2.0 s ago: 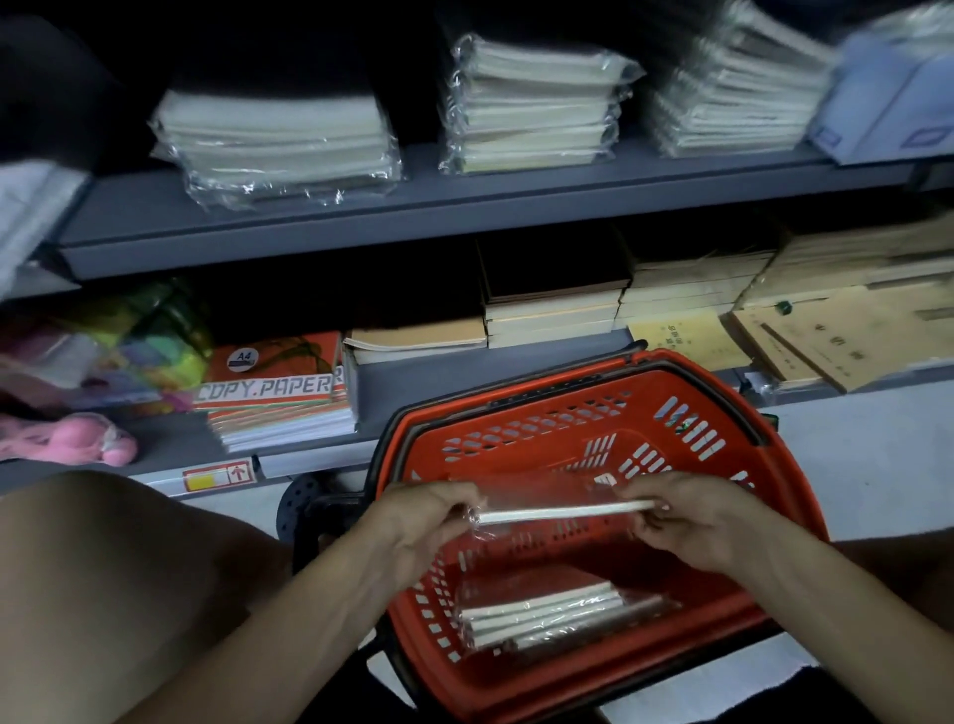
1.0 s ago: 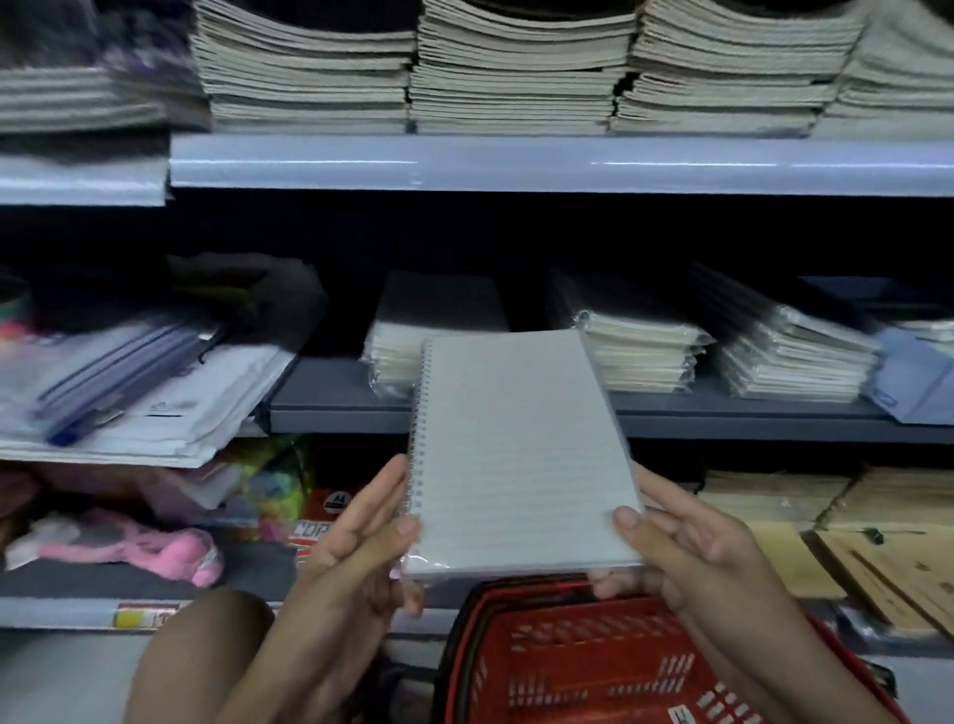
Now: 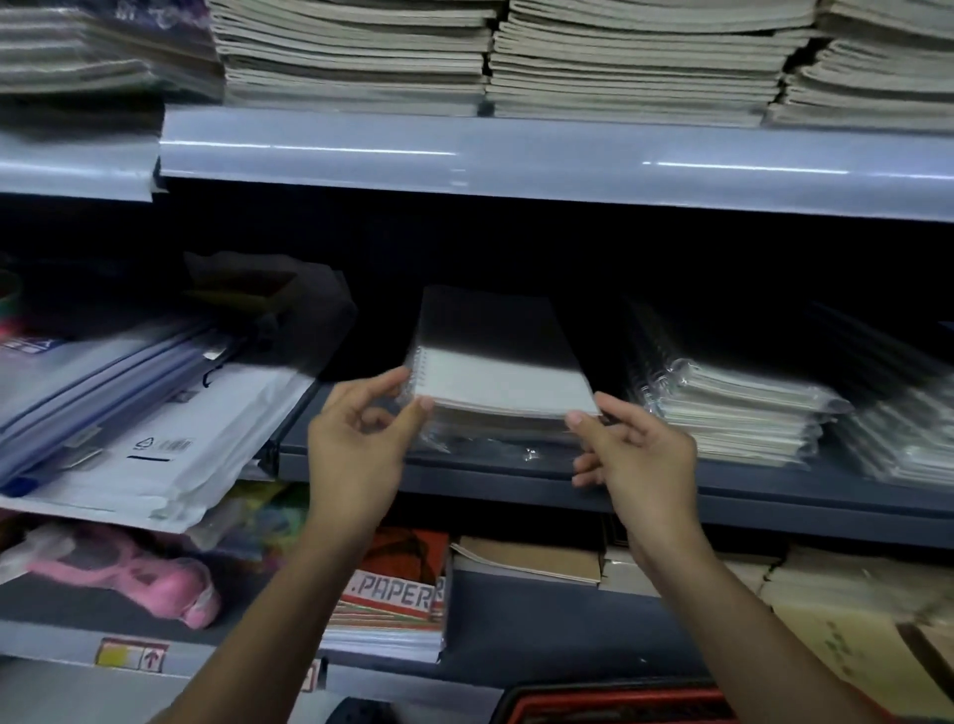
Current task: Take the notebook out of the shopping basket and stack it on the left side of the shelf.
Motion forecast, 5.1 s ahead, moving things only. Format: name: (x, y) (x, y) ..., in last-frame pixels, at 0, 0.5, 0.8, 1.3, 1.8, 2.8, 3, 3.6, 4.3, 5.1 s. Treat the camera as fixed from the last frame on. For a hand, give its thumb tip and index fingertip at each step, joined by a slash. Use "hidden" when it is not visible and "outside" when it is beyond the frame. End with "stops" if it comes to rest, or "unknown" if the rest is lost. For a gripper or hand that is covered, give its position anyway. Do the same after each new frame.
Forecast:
white spiral notebook in plastic wrap: hidden hidden hidden outside outside outside outside (500, 386) (490, 342) (502, 349)
left hand: (428, 395)/(412, 366) (433, 395)/(409, 365) (513, 535)/(502, 514) outside outside outside outside/(594, 666) (407, 408)/(406, 377) (418, 369)/(401, 346) (541, 536)/(534, 513)
right hand: (573, 412)/(593, 389) (598, 412)/(619, 383) (702, 649)/(696, 633) outside outside outside outside (603, 435)/(610, 407) (563, 395)/(587, 374) (676, 632)/(677, 625)

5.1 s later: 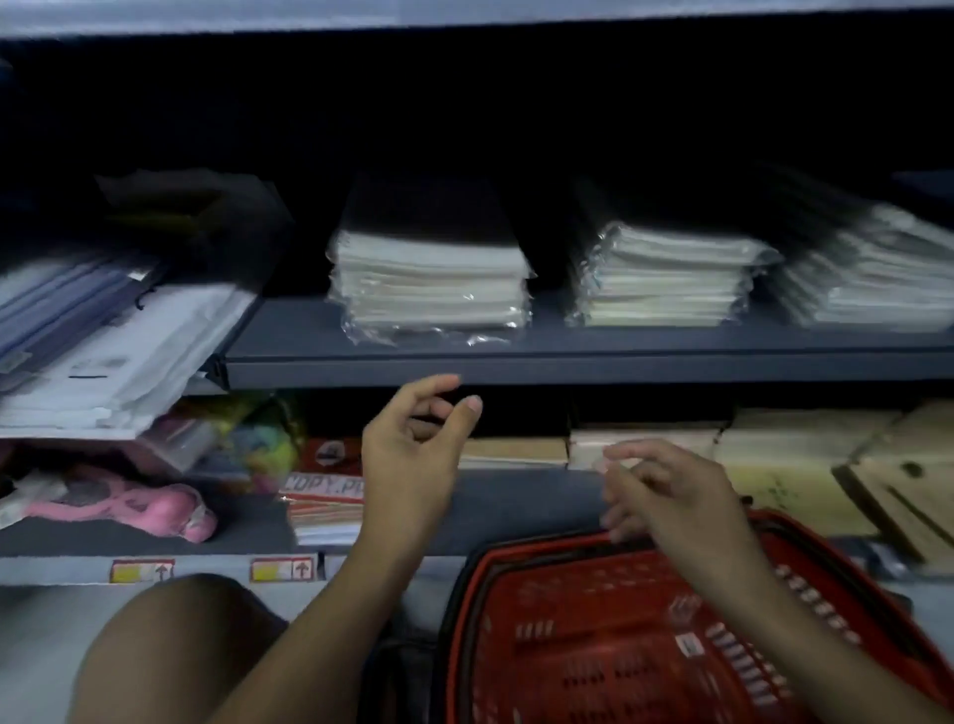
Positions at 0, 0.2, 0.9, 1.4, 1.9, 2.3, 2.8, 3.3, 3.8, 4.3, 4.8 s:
white spiral notebook in plastic wrap: hidden hidden outside outside (794, 686) (493, 326) (385, 214) (387, 190) (403, 186) stops
left hand: (474, 397)/(465, 378) (552, 565)/(550, 552) outside (578, 671)/(585, 688) (570, 647)/(547, 516) (354, 387)/(357, 315) (305, 252)/(308, 239) (335, 245)/(310, 220) (343, 256)/(310, 227) (565, 577)/(573, 568) outside
right hand: (602, 466)/(604, 461) (671, 644)/(674, 655) outside outside/(760, 717) (932, 628)/(893, 571) (652, 384)/(643, 345) (507, 271)/(527, 252) (504, 260)/(513, 245) (537, 267)/(547, 247) (679, 644)/(681, 665) outside

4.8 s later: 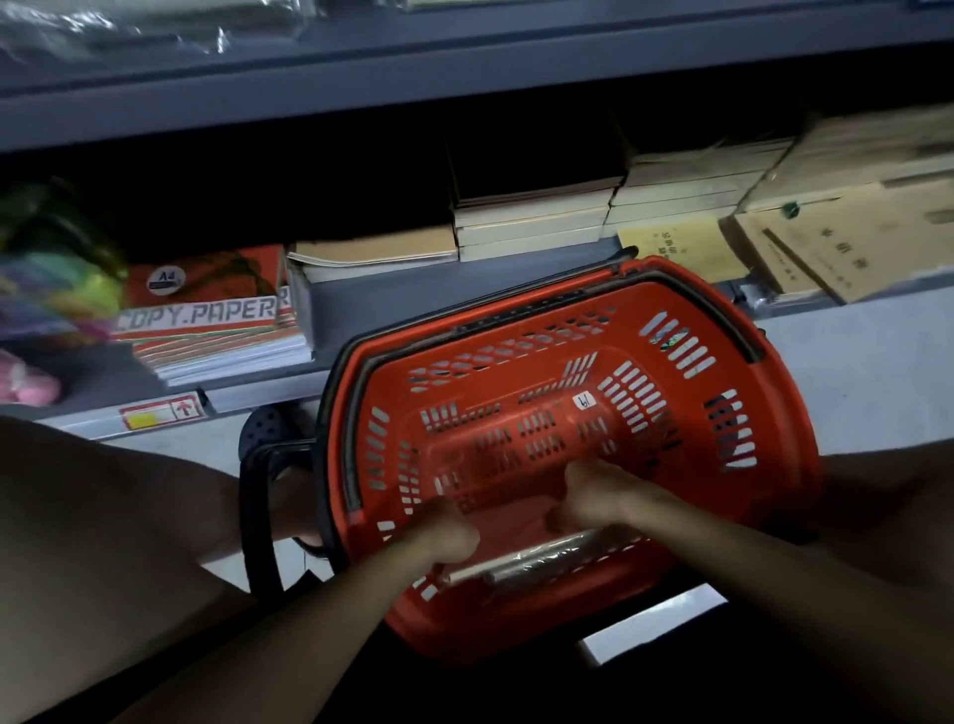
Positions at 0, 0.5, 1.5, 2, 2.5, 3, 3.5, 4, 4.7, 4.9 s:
white spiral notebook in plastic wrap: (514, 537) (521, 453) outside outside outside outside outside stops
white spiral notebook in plastic wrap: (552, 560) (552, 560) (552, 560) (552, 560) (552, 560) (552, 560) (552, 560) (552, 560) (559, 539) (566, 523)
left hand: (466, 533)/(459, 542) (457, 438)/(458, 430) outside/(31, 105) outside outside outside outside (487, 352)/(472, 337) (496, 539)/(494, 530) (492, 518)/(491, 514)
right hand: (541, 509)/(567, 497) (574, 442)/(571, 429) (551, 124)/(575, 60) outside outside outside outside (553, 356)/(558, 341) (580, 512)/(595, 496) (567, 503)/(589, 485)

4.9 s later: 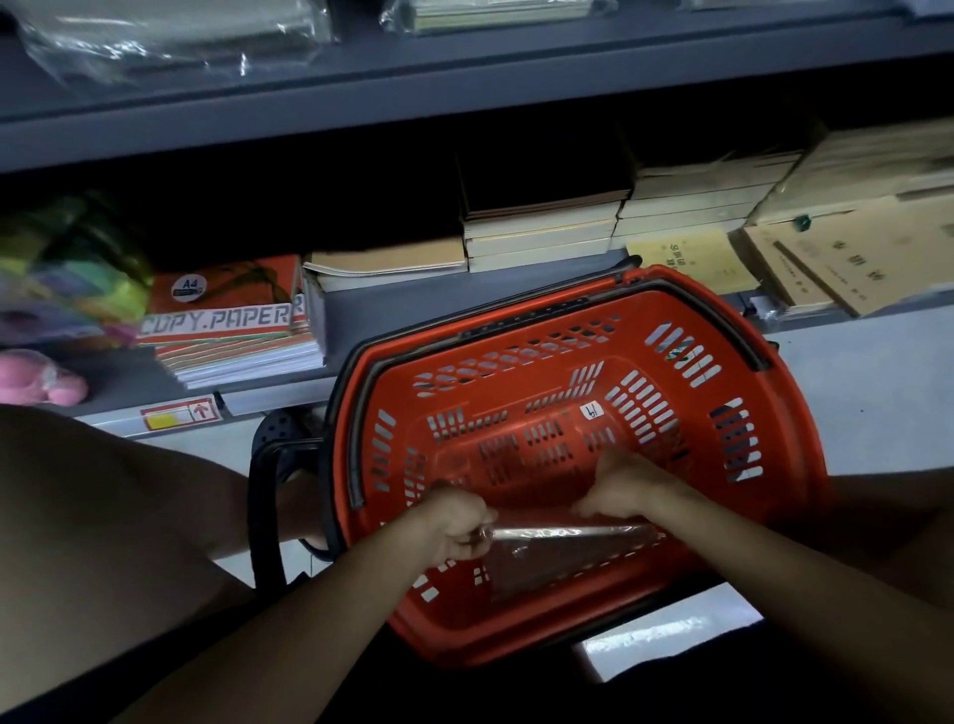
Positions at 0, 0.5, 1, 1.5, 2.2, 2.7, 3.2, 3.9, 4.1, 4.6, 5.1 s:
white spiral notebook in plastic wrap: (563, 527) (579, 431) (599, 268) outside outside outside outside stops
white spiral notebook in plastic wrap: (563, 563) (563, 563) (563, 563) (563, 563) (563, 563) (563, 563) (563, 563) (563, 563) (551, 543) (546, 518) (566, 406)
left hand: (493, 522)/(492, 518) (493, 422)/(484, 408) (445, 325)/(472, 257) (31, 103)/outside outside outside outside (491, 455)/(479, 448) (491, 527)/(480, 531) (481, 523)/(489, 519) (479, 413)/(486, 403)
right hand: (567, 510)/(591, 493) (615, 415)/(615, 413) (772, 272)/(786, 215) (537, 40)/outside outside outside outside (579, 485)/(612, 493) (581, 520)/(612, 529) (601, 492)/(595, 493) (642, 383)/(663, 381)

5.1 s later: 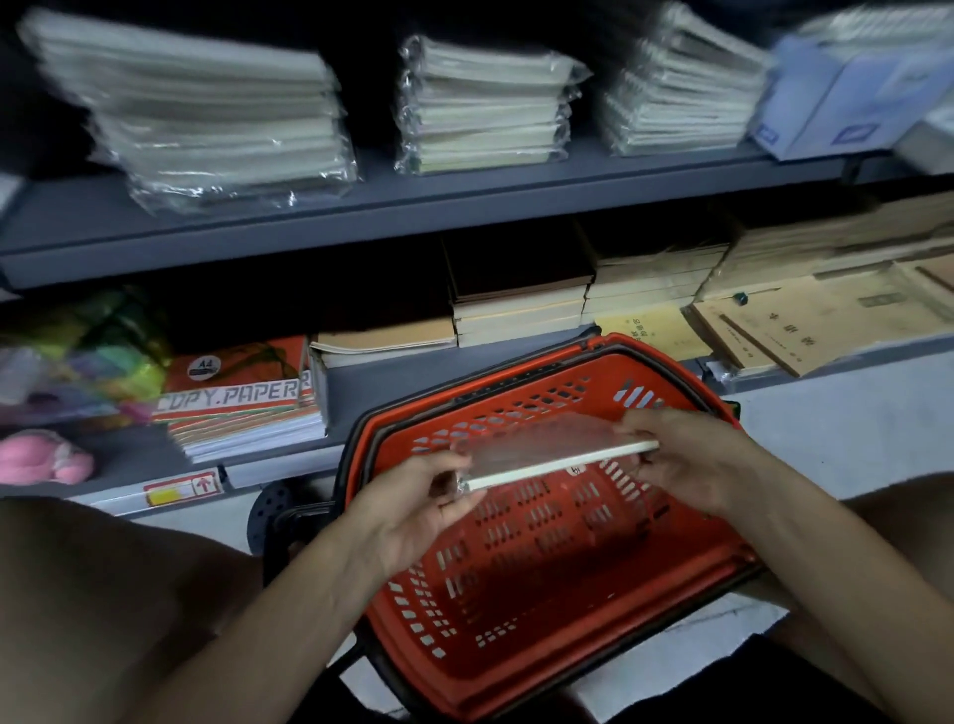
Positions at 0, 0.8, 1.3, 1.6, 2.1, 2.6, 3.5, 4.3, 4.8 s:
white spiral notebook in plastic wrap: (552, 454) (387, 258) (154, 23) (137, 12) outside outside (267, 22) (258, 9) (264, 26)
stack of large wrapped notebooks: (221, 142) (221, 142) (221, 142) (221, 142) (221, 142) (221, 142) (303, 130) (287, 115) (288, 129)
left hand: (478, 464)/(483, 457) (257, 330)/(281, 258) outside outside (59, 20)/outside (121, 135)/(21, 92) (244, 144)/(218, 117) (154, 10)/outside (202, 75)/(97, 21)
right hand: (613, 434)/(629, 429) (543, 291)/(533, 223) (297, 43)/(301, 15) (262, 21)/(309, 34) (306, 64)/(313, 45) (337, 178)/(364, 131) (338, 162)/(375, 128) (328, 35)/(356, 65) (348, 79)/(381, 82)

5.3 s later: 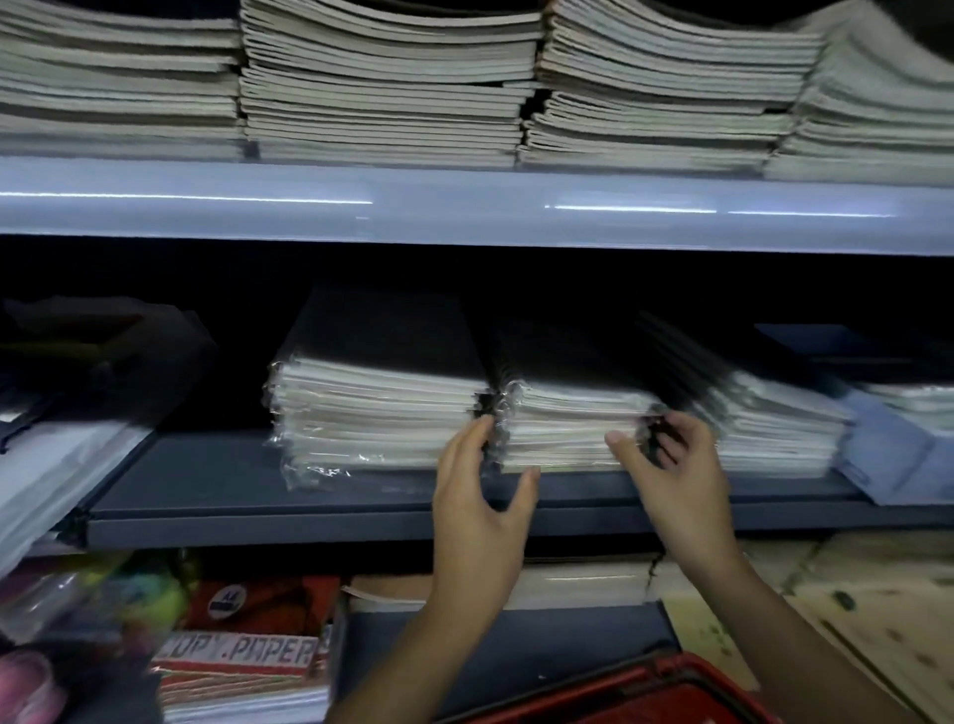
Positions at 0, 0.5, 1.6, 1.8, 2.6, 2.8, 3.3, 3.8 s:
leaning stack of wrapped notebooks: (760, 415) (760, 415) (760, 415) (760, 415) (727, 411) stops
left hand: (534, 466)/(496, 412) (558, 438)/(510, 398) (622, 465)/(590, 413) (746, 436)/(703, 358) (752, 407)/(740, 367) (757, 415)/(750, 366) (759, 458)/(701, 395) (742, 460)/(699, 400)
right hand: (614, 433)/(649, 412) (599, 441)/(623, 426) (763, 427)/(724, 462) (870, 417)/(836, 429) (814, 417)/(830, 408) (798, 430)/(827, 411) (858, 404)/(822, 417) (778, 473)/(803, 418)

